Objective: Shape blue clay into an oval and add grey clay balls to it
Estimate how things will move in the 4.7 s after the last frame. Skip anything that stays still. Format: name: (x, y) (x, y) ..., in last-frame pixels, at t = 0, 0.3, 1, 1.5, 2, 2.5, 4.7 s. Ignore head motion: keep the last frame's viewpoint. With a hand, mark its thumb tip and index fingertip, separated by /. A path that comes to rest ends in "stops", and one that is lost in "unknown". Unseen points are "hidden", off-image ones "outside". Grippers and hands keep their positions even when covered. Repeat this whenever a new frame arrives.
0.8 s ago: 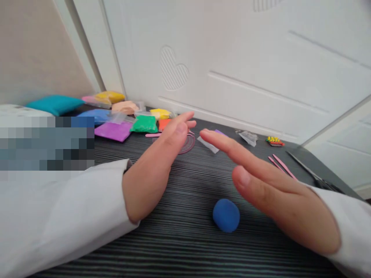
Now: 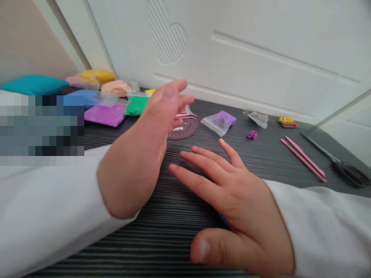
blue clay lump: (225, 221) (237, 202) (227, 224) (237, 210) stops
left hand: (167, 92)/(188, 85) (166, 91)/(185, 89) (170, 91)/(187, 90) (224, 176)/(241, 145) (298, 197)/(296, 182) unknown
right hand: (182, 268)/(171, 164) (215, 232)/(192, 144) outside/(171, 175) (276, 150)/(257, 127) (303, 143)/(290, 119) (322, 151)/(308, 127) (286, 186)/(263, 173)

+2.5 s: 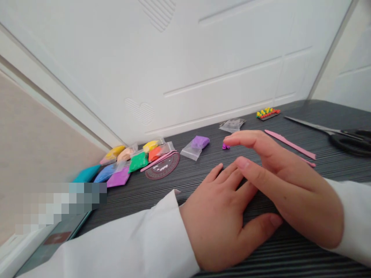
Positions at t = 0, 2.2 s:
clear pink protractor: (162, 166) (168, 235)
right hand: (237, 160)/(223, 143) (218, 201)/(209, 192)

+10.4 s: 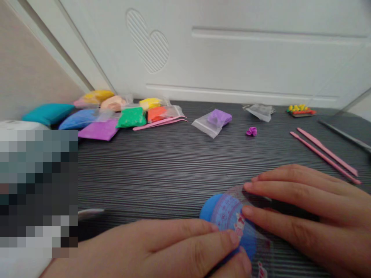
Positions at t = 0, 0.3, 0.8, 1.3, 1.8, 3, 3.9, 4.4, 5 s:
blue clay lump: (227, 220) (227, 220) (227, 220) (227, 220) (227, 220) (198, 219) (190, 227) (198, 224) (198, 220)
clear pink protractor: (243, 230) (242, 227) (242, 226) (240, 224) (232, 219) (250, 143) (248, 145) (242, 158) (241, 158)
left hand: outside (212, 270)/(246, 271) outside outside unknown
right hand: (283, 223)/(244, 214) (272, 224)/(243, 218) (278, 235)/(242, 222) (279, 236)/(244, 219) (286, 208)/(264, 207) (290, 156)/(269, 155) (296, 157)/(272, 147) (282, 155)/(266, 164) (282, 154)/(265, 158)

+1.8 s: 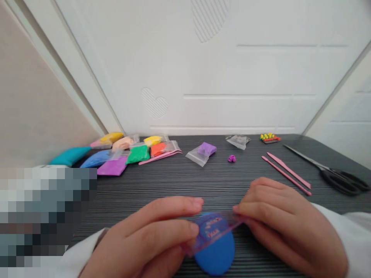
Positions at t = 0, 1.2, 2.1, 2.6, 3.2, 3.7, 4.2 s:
blue clay lump: (214, 246) (189, 233) (185, 241) (190, 236) (190, 235) (187, 227) (181, 230)
clear pink protractor: (213, 230) (225, 171) (223, 173) (221, 183) (221, 183) (236, 194) (200, 212)
right hand: (249, 217)/(233, 218) (249, 179)/(239, 179) (251, 179)/(238, 173) (244, 178)/(240, 185) (245, 178)/(238, 181) (250, 171)/(250, 175) (211, 175)/(207, 172)

